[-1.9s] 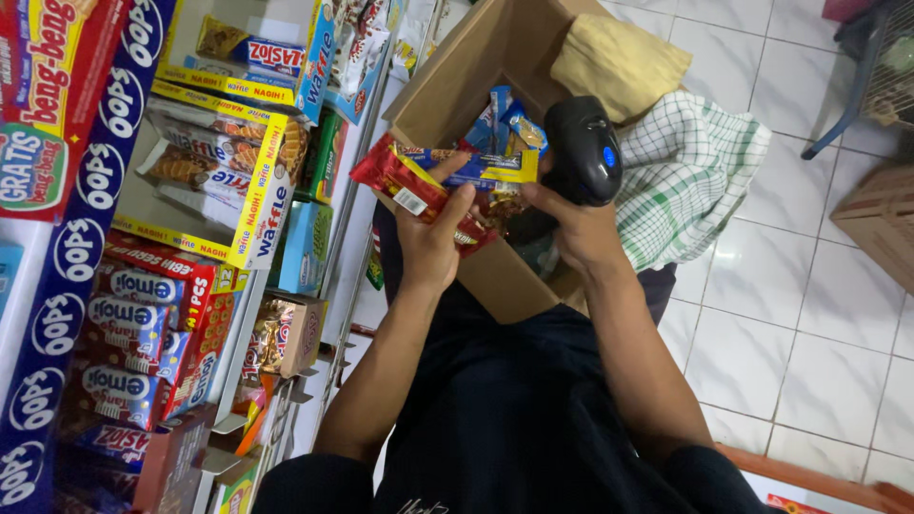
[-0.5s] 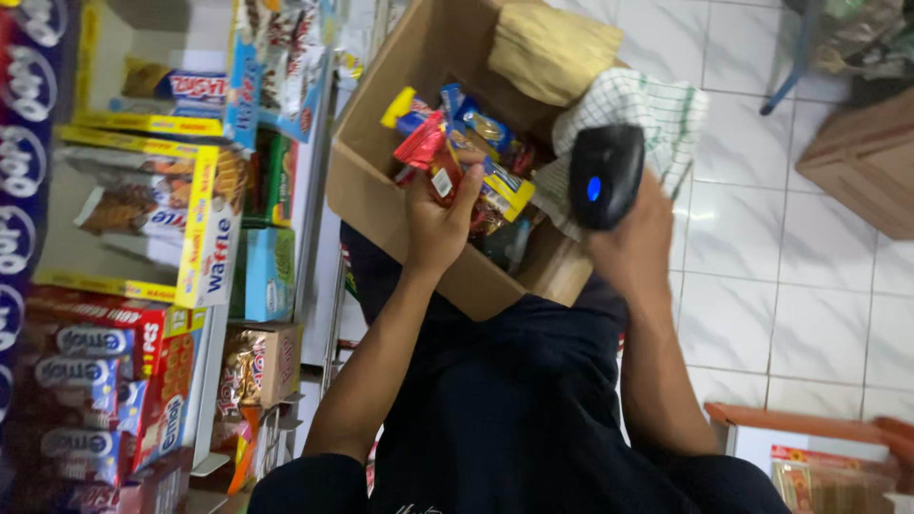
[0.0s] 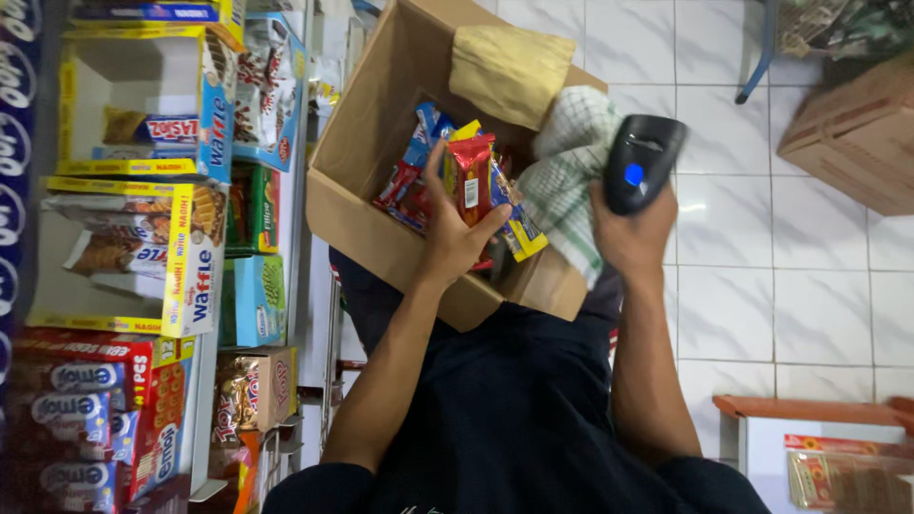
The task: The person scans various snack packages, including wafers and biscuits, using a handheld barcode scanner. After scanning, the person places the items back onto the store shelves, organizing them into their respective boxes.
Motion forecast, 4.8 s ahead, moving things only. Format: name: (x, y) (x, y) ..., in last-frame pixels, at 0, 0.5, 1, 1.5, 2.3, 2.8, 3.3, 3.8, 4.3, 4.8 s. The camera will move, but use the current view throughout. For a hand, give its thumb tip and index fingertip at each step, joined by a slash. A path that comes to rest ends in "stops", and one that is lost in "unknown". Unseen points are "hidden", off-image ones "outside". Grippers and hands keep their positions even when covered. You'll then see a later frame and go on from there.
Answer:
black handheld barcode scanner: (641, 163) (501, 189) (436, 243) (413, 242) (454, 191) (417, 213) (426, 221) (419, 235) (465, 209) (599, 167)
green and white checked cloth: (571, 171) (480, 257) (428, 291) (421, 298) (409, 249) (380, 270) (376, 268) (390, 290) (430, 257) (571, 177)
red Maxx wafer bar: (471, 186) (419, 219) (349, 221) (316, 230) (314, 220) (298, 204) (352, 186) (337, 198) (377, 165) (461, 185)
blue and yellow Blastoz bar: (500, 193) (444, 197) (385, 180) (343, 198) (351, 230) (332, 216) (331, 211) (294, 224) (363, 209) (426, 175)
left hand: (507, 205)/(446, 140) (450, 227)/(438, 205) (385, 219)/(379, 201) (359, 222)/(350, 208) (359, 236)/(314, 195) (341, 225)/(299, 184) (363, 213)/(366, 200) (316, 210)/(333, 205) (409, 205)/(395, 187) (457, 177)/(457, 162)
right hand: (593, 182)/(617, 169) (457, 222)/(472, 196) (415, 273)/(410, 229) (408, 281)/(404, 233) (416, 231)/(431, 212) (385, 255)/(394, 231) (392, 245)/(400, 224) (402, 268)/(403, 232) (448, 250)/(454, 217) (589, 197)/(604, 152)

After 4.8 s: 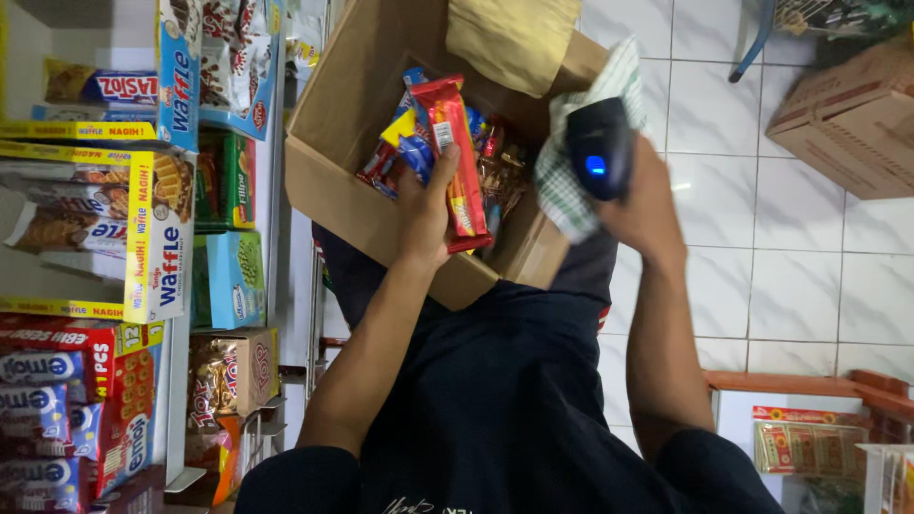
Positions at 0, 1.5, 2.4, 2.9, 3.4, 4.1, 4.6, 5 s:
black handheld barcode scanner: (600, 147) (577, 171) (426, 212) (443, 187) (373, 111) outside outside outside
green and white checked cloth: (571, 157) (502, 201) (470, 285) stops
red Maxx wafer bar: (453, 163) (445, 176) (262, 210) (258, 230) (121, 264) outside outside outside
blue and yellow Blastoz bar: (414, 150) (406, 184) (260, 264) (238, 275) (100, 349) outside outside outside
left hand: (448, 153)/(449, 137) (445, 173)/(439, 153) (253, 234)/(246, 221) (229, 241)/(237, 220) (124, 307)/(96, 291) outside outside outside
right hand: (588, 179)/(606, 131) (534, 204)/(559, 173) (377, 222)/(379, 181) (378, 229)/(375, 178) (297, 158)/(281, 78) outside outside outside

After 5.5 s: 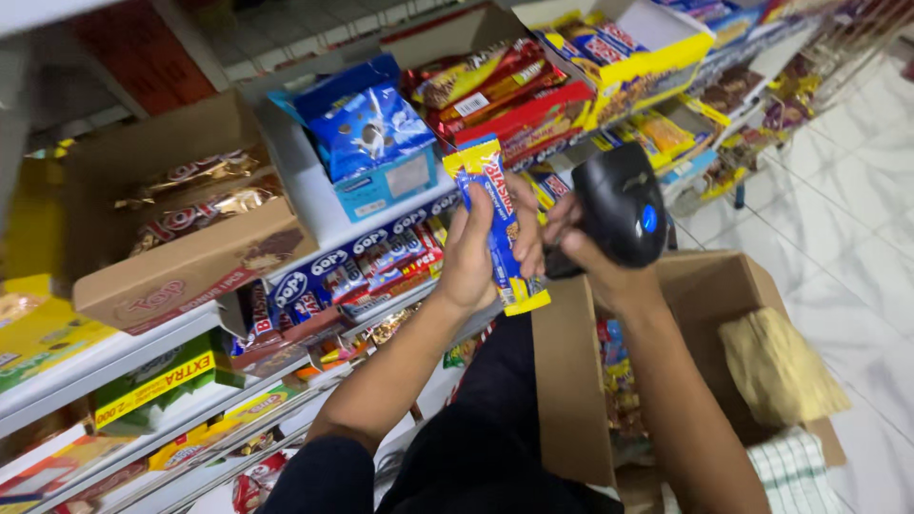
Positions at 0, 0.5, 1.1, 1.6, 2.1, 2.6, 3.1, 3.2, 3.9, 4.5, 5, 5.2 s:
black handheld barcode scanner: (620, 204) (647, 268) (776, 209) (677, 87) (678, 83) (681, 91) (738, 271) (722, 299) (587, 312) (564, 321) stops
blue and yellow Blastoz bar: (498, 224) (540, 224) (676, 118) (621, 67) (611, 63) (611, 63) hidden hidden hidden hidden hidden hidden
left hand: (470, 187)/(530, 201) (525, 193)/(519, 166) (624, 168)/(631, 109) (636, 167)/(634, 115) (637, 170)/(633, 115) (656, 165)/(653, 108) (653, 290)/(663, 271) (632, 314)/(626, 304) (601, 329)/(585, 323) (600, 316)/(583, 312) stops
right hand: (560, 239)/(567, 205) (592, 284)/(620, 251) (746, 173)/(759, 162) (673, 93)/(704, 57) (655, 128)/(677, 71) (645, 128)/(684, 70) (689, 277)/(702, 270) (681, 303)/(687, 296) (586, 335)/(600, 335) (553, 333)/(562, 329) (540, 337)/(551, 340) (545, 344)/(556, 343)

